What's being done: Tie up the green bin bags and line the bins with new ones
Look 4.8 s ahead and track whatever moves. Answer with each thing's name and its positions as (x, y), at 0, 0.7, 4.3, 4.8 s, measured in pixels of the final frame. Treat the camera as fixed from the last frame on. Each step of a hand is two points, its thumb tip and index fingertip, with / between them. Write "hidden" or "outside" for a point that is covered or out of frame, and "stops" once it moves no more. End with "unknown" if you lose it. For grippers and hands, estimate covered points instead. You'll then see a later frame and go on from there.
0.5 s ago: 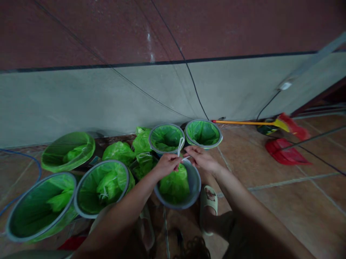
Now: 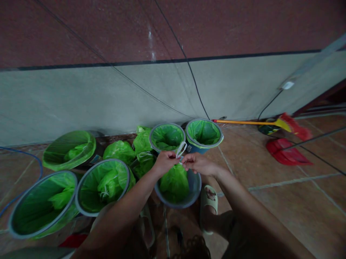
filled green bin bag with white drawstring: (175, 181) (175, 183) (120, 139) (120, 139)
left hand: (181, 160)/(180, 161) (177, 156)/(182, 155) (89, 143)/(90, 142) (90, 141)/(92, 141)
right hand: (183, 168)/(182, 166) (183, 155)/(182, 157) (134, 170)/(133, 174) unknown

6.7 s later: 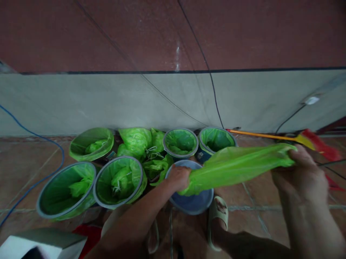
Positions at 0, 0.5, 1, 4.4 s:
new empty green bin bag: (235, 165) (219, 178) (201, 177) hidden
right hand: (288, 153)/(295, 151) (242, 152)/(245, 147) (211, 158)/(210, 154) unknown

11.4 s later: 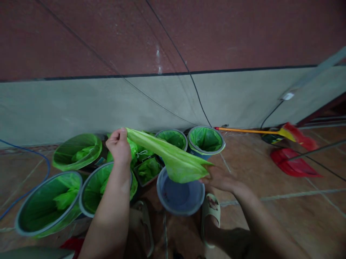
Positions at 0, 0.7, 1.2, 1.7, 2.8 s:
new empty green bin bag: (173, 158) (176, 169) (167, 171) (167, 156) (174, 155)
left hand: (126, 127)/(127, 134) (156, 136)/(156, 138) (114, 127)/(112, 134) (108, 126)/(104, 138) (117, 127)/(118, 131)
right hand: (199, 180)/(198, 172) (180, 172)/(175, 170) (199, 179)/(192, 178) (218, 165)/(209, 151) (228, 159)/(224, 150)

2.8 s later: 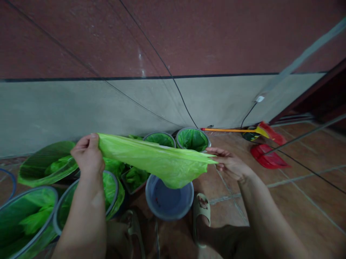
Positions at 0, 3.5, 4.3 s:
new empty green bin bag: (159, 160) (156, 179) (160, 175)
left hand: (96, 134)/(97, 138) (116, 150)/(110, 142) (118, 160)/(123, 157)
right hand: (211, 160)/(207, 151) (200, 156)/(201, 154) (202, 165)/(198, 162)

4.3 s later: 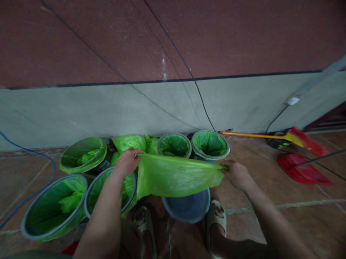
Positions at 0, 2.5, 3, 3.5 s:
new empty green bin bag: (177, 175) (185, 201) (184, 186) (185, 196)
left hand: (140, 157)/(143, 154) (175, 179)/(180, 176) (192, 191)/(191, 191) (164, 171)/(164, 173)
right hand: (221, 170)/(216, 166) (190, 190)/(191, 193) (190, 179)/(189, 180) (210, 186)/(210, 189)

